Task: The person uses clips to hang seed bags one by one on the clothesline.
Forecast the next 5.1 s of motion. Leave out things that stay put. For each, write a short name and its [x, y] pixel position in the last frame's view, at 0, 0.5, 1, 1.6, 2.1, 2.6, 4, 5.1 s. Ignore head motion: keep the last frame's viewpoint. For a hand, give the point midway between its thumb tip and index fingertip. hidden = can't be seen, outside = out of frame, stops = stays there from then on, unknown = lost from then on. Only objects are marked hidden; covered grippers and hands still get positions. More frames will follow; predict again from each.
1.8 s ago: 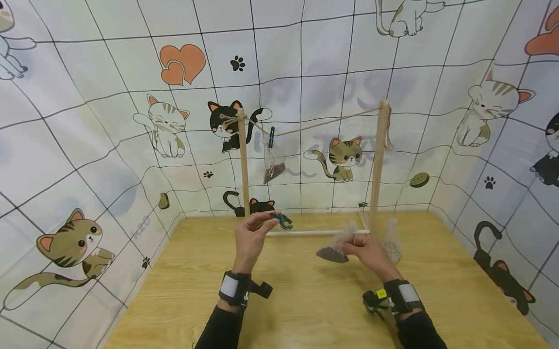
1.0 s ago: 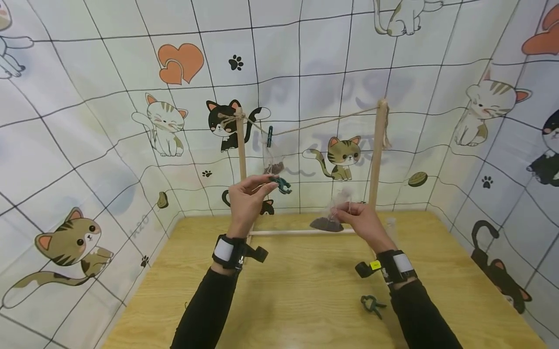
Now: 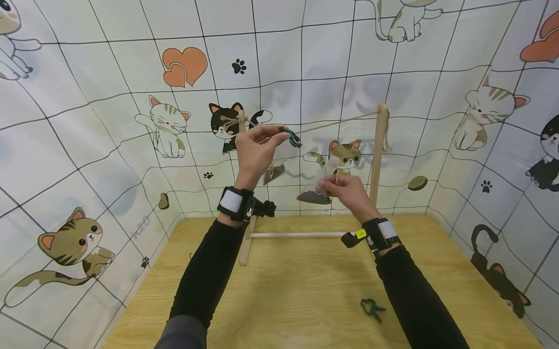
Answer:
green clip: [293, 138] [295, 126] [297, 126] [302, 128] [304, 133] [305, 134] [303, 138] [300, 142]
clear bag of black seeds: [316, 189] [311, 175] [307, 168] [304, 166] [300, 163] [299, 162] [297, 168] [300, 172]
left hand: [289, 130] [294, 119] [296, 115] [301, 117] [304, 120] [305, 122] [309, 127] [319, 131]
right hand: [323, 183] [318, 169] [312, 162] [309, 160] [306, 157] [306, 156] [304, 159] [309, 156]

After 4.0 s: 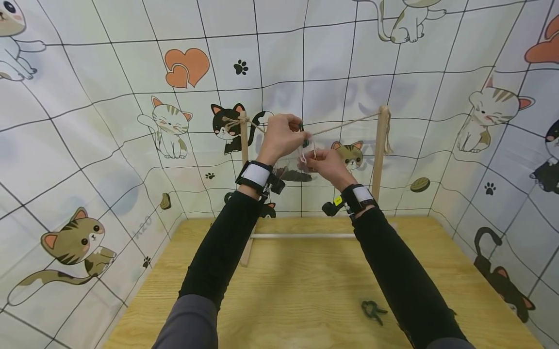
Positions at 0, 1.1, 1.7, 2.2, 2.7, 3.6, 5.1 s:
left hand: [310, 127] [321, 132] [311, 132] [291, 148] [271, 168] [272, 213] [290, 260]
right hand: [306, 160] [310, 156] [316, 162] [328, 170] [336, 179] [350, 215] [364, 297]

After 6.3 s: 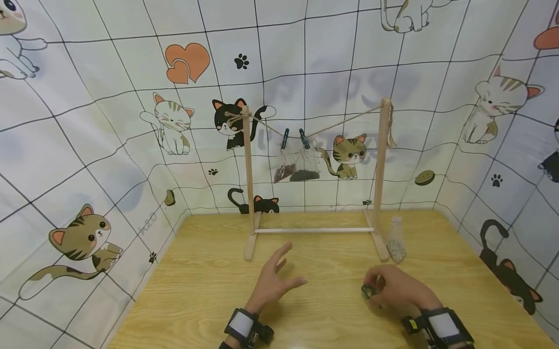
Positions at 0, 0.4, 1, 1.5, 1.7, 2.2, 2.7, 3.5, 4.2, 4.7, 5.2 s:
green clip: [368, 291] [358, 274] [342, 253] [332, 244] [330, 243] [328, 243] [327, 245] [322, 246] [316, 247] [311, 245] [302, 242]
left hand: [301, 261] [304, 259] [317, 253] [328, 253] [331, 253] [329, 253] [323, 247] [321, 245] [317, 245] [314, 242] [303, 238]
right hand: [371, 296] [360, 275] [346, 252] [338, 244] [336, 243] [335, 243] [333, 246] [328, 249] [323, 250] [327, 246] [344, 236]

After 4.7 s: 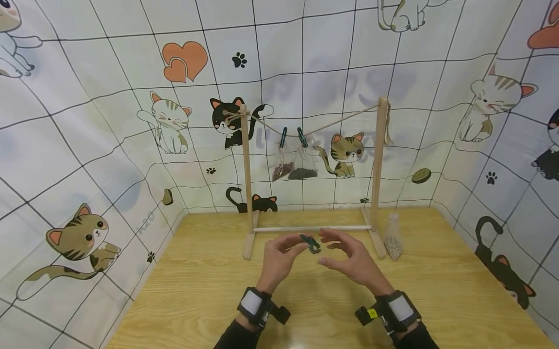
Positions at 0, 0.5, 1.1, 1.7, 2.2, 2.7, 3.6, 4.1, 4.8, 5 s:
green clip: [310, 243] [301, 240] [296, 231] [294, 228] [293, 228] [294, 228] [295, 229] [293, 222] [300, 188] [303, 174]
clear bag of pale seeds: [393, 240] [393, 240] [393, 240] [393, 240] [393, 239] [394, 239] [394, 238] [385, 225] [370, 202] [366, 196]
left hand: [312, 240] [302, 237] [297, 228] [293, 226] [292, 226] [292, 226] [293, 226] [291, 220] [296, 183] [299, 168]
right hand: [325, 244] [342, 233] [378, 216] [398, 218] [397, 231] [394, 241] [395, 240] [385, 225] [366, 202] [362, 196]

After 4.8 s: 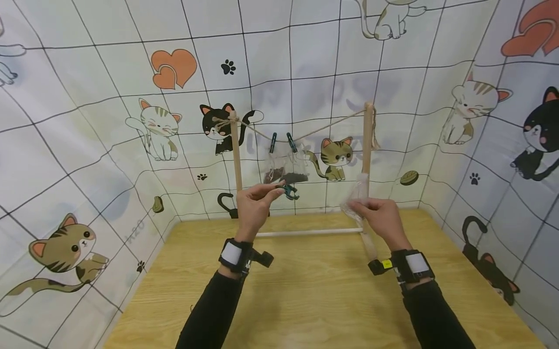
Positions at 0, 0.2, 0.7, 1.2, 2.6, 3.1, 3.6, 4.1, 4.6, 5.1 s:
green clip: [290, 192] [293, 178] [303, 145] [312, 127] [331, 125] [332, 127] [333, 130] [331, 130] [330, 131] [326, 130]
clear bag of pale seeds: [355, 204] [351, 197] [347, 184] [343, 171] [332, 155] [328, 152] [326, 152] [325, 153] stops
left hand: [286, 187] [288, 173] [298, 139] [308, 117] [330, 114] [331, 118] [331, 120] stops
right hand: [355, 204] [351, 199] [345, 185] [343, 174] [330, 155] [327, 154] [324, 152] [325, 158] [323, 153] [323, 152]

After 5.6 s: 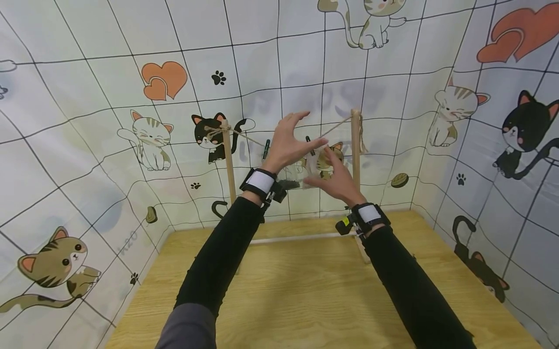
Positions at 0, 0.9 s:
left hand: [320, 126] [297, 137]

